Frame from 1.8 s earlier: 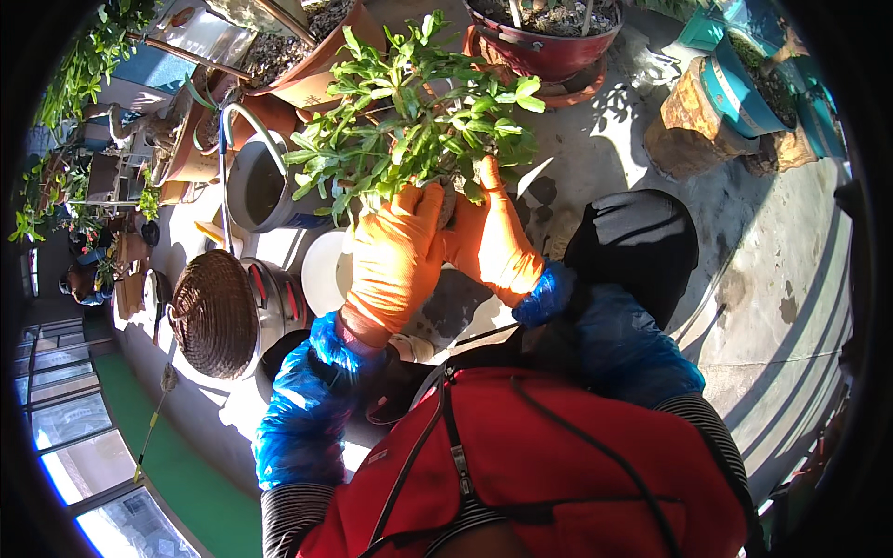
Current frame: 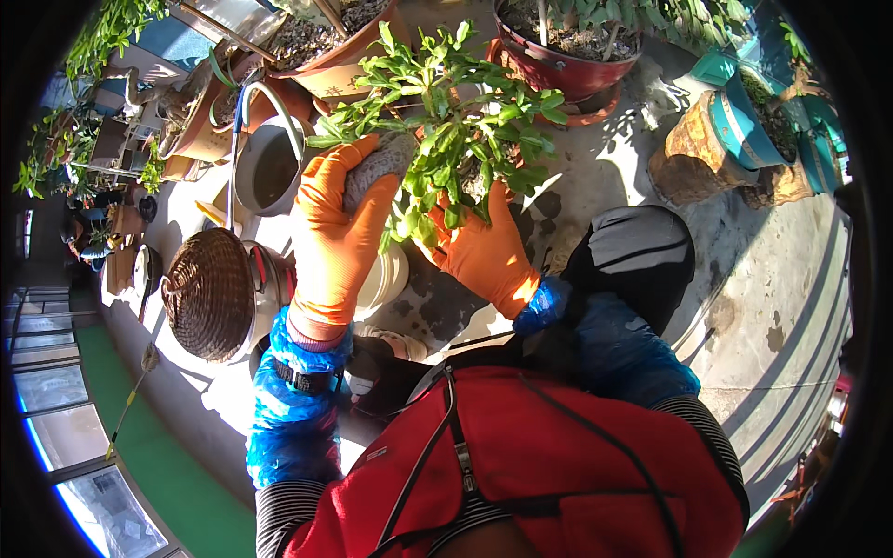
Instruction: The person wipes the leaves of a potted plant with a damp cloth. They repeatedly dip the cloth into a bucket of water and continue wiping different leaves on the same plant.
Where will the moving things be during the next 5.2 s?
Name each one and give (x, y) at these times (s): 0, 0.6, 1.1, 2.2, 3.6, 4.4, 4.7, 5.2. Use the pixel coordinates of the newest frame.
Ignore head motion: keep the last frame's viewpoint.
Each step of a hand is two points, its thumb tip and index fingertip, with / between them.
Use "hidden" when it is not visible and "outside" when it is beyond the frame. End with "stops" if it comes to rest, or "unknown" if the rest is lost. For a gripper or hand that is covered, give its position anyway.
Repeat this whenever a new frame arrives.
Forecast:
grey cloth: (374, 174) (420, 244) (467, 135) (474, 138) (510, 179) (439, 163) (422, 95) (431, 199)
left hand: (383, 184)/(364, 146) (414, 262)/(418, 229) (466, 156)/(466, 121) (475, 159)/(472, 123) (506, 199)/(513, 162) (447, 181)/(444, 142) (444, 119)/(416, 75) (459, 215)/(469, 182)
right hand: (499, 181)/(430, 184) (495, 182)/(431, 193) (460, 206)/(432, 200) (546, 180)/(506, 175) (564, 175)/(507, 154) (555, 180)/(494, 170) (548, 185)/(491, 178) (548, 182)/(474, 174)

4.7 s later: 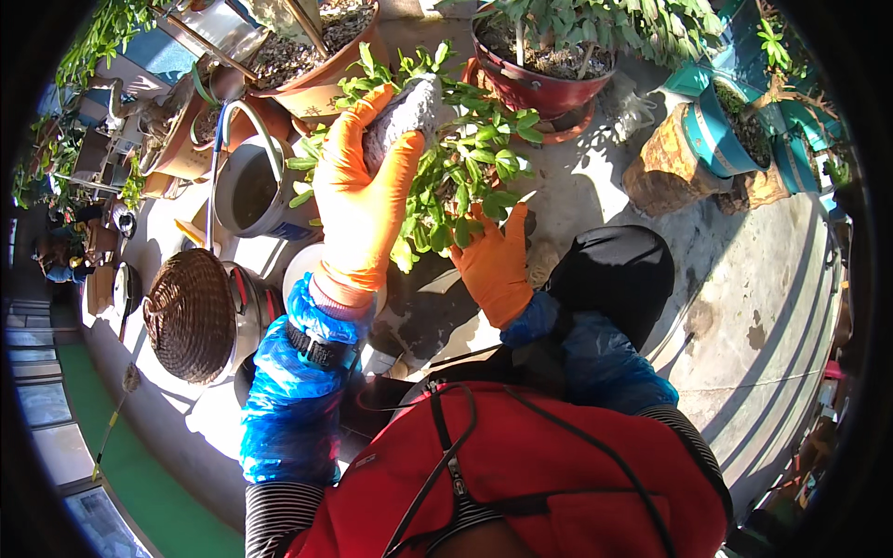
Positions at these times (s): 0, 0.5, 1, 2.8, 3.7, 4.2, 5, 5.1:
grey cloth: (402, 120) (410, 222) (418, 301) (322, 291) (335, 286) (333, 281) (342, 274) (341, 267)
small potted plant with flat green leaves: (423, 156) (423, 156) (423, 156) (437, 156) (437, 183) (429, 189) (433, 183) (432, 174)
left hand: (423, 143)/(397, 100) (437, 237)/(446, 203) (416, 316)/(426, 283) (303, 310)/(308, 290) (309, 300)/(316, 282) (313, 296)/(319, 278) (323, 287)/(328, 271) (332, 282)/(332, 265)
right hand: (524, 204)/(468, 198) (524, 201)/(451, 195) (527, 203)/(466, 200) (478, 258)/(471, 244) (516, 188)/(523, 177) (461, 256)/(460, 247) (490, 222)/(483, 221) (487, 233)/(480, 234)

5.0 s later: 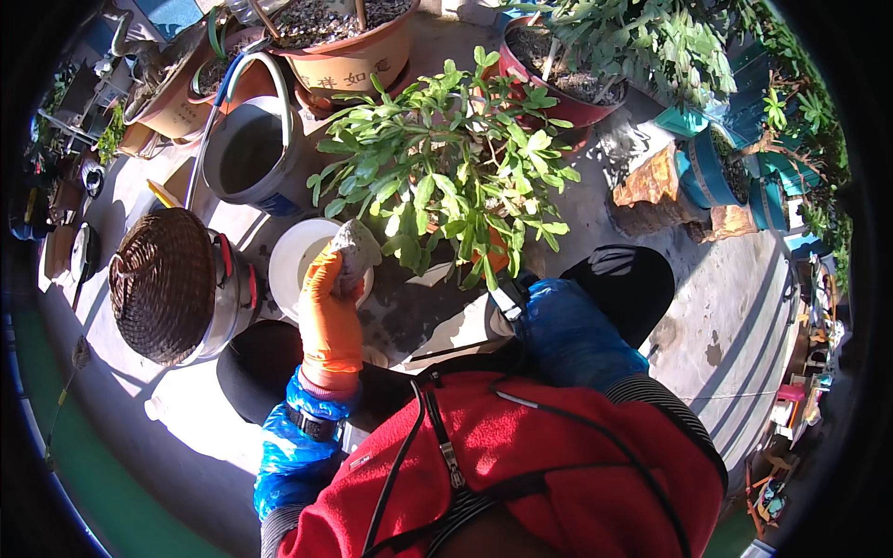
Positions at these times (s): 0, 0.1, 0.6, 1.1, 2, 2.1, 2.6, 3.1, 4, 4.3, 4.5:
grey cloth: (354, 251) (354, 243) (396, 244) (472, 180) (488, 205) (492, 208) (499, 211) (509, 247) (502, 215) (514, 222) (535, 235)
small potted plant with flat green leaves: (446, 174) (447, 166) (454, 156) stops
left hand: (332, 262)/(337, 246) (344, 258)/(343, 240) (384, 254)/(383, 218) (465, 193)/(472, 152) (483, 219)/(491, 185) (490, 223)/(494, 189) (489, 223)/(501, 194) (501, 261)/(521, 230) (501, 227)/(503, 200) (516, 231)/(518, 206) (531, 243)/(539, 219)
right hand: (491, 220)/(482, 219) (487, 231)/(477, 232) (445, 268)/(438, 261) (480, 250)/(466, 247) (541, 239)/(509, 213) (540, 237)/(507, 212) (541, 237)/(509, 214) (544, 239)/(513, 215) (571, 232)/(525, 207) (577, 232)/(524, 208) (570, 235)/(526, 210)

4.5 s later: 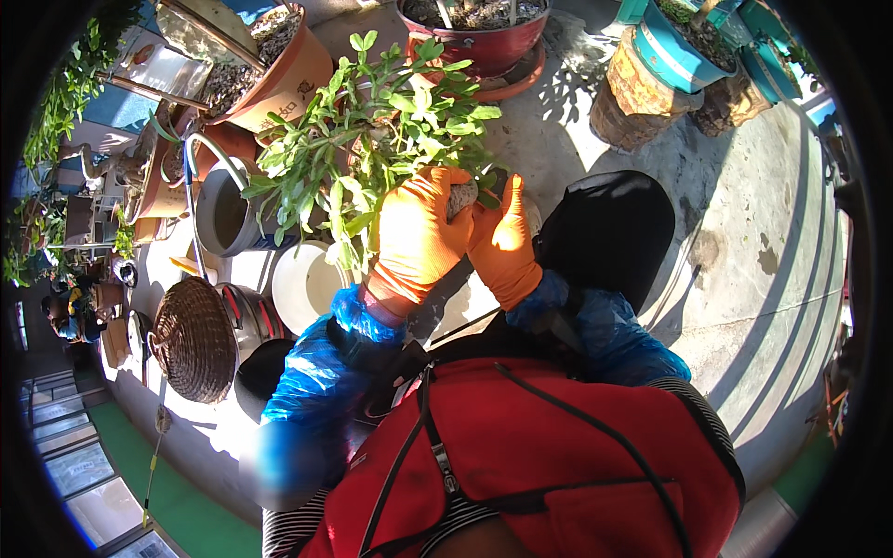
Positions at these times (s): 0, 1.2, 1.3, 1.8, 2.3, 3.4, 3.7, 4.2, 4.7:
grey cloth: (462, 197) (380, 177) (392, 179) (442, 217) (407, 155) (499, 161) (458, 145) (414, 145) (396, 168)
left hand: (462, 207)/(460, 179) (387, 189)/(378, 160) (393, 189)/(387, 158) (435, 228)/(429, 160) (411, 169)/(390, 114) (492, 170)/(496, 118) (465, 153)/(453, 106) (421, 157)/(400, 117) (399, 175)/(376, 142)
right hand: (519, 178)/(463, 170) (497, 173)/(443, 174) (487, 175)/(443, 174) (492, 180)/(450, 181) (514, 162)/(472, 163) (538, 166)/(486, 149) (542, 164)/(485, 147) (539, 172)/(492, 166) (532, 149)/(467, 139)

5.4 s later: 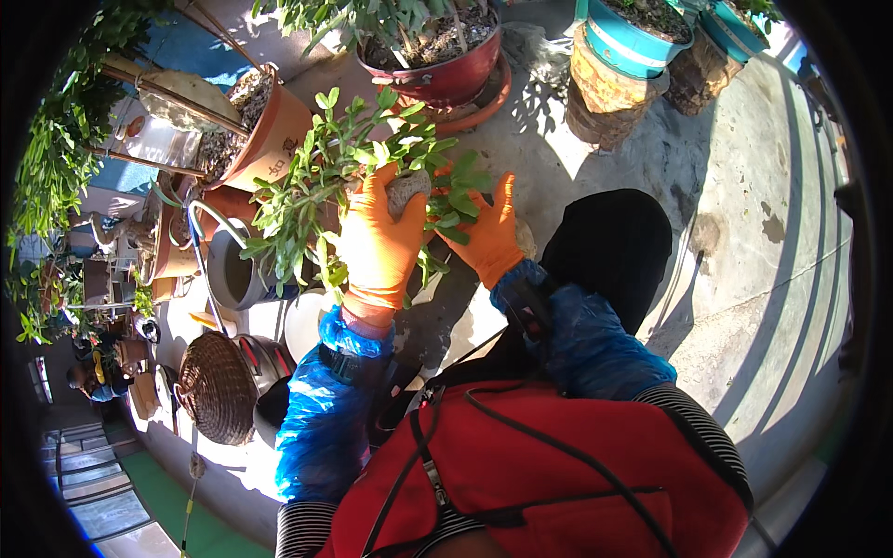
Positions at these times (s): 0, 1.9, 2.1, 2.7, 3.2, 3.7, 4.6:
grey cloth: (407, 193) (472, 200) (314, 236) (267, 258) (300, 248) (307, 254) (356, 194)
left hand: (418, 197)/(395, 168) (474, 209)/(456, 169) (298, 253)/(294, 225) (245, 281)/(253, 263) (307, 267)/(282, 230) (314, 271)/(297, 243) (359, 203)/(346, 170)
right hand: (515, 175)/(447, 175) (539, 155)/(470, 154) (528, 148)/(463, 152) (545, 183)/(537, 171) (424, 206)/(438, 186) (405, 207)/(407, 192) (410, 189)/(410, 195)

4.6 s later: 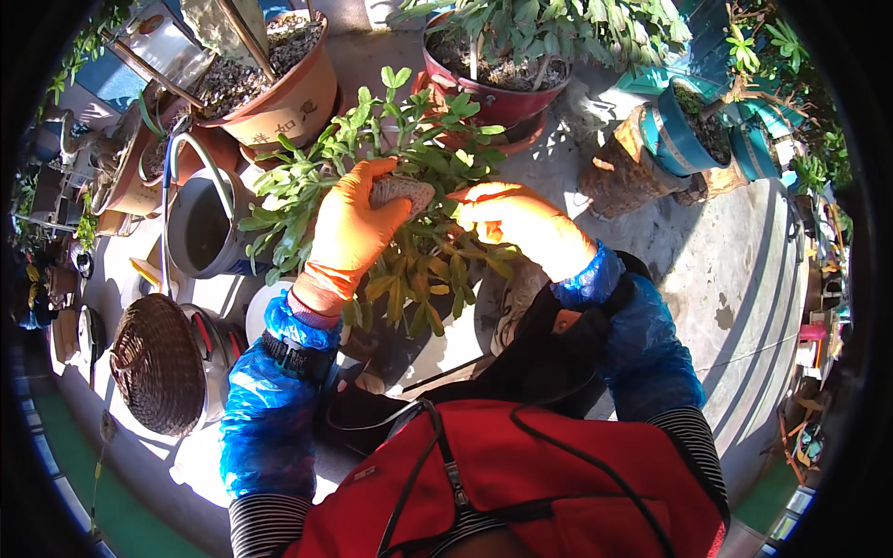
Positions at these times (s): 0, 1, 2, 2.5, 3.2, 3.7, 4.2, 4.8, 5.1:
grey cloth: (400, 195) (429, 209) (447, 253) (438, 246) (435, 277) (445, 267) (453, 252) (448, 243) (445, 235)
left hand: (402, 207)/(396, 164) (436, 224)/(433, 194) (436, 215)/(444, 185) (430, 214)/(432, 182) (437, 244)/(445, 193) (435, 241)/(447, 208) (445, 230)/(451, 201) (436, 221)/(447, 203) (429, 212)/(433, 184)
right hand: (467, 212)/(463, 218) (469, 181)/(441, 201) (485, 146)/(454, 153) (461, 172)/(457, 147) (468, 217)/(459, 203) (459, 188)/(448, 170) (449, 183)/(433, 181) (478, 181)/(469, 175) (487, 187)/(474, 178)

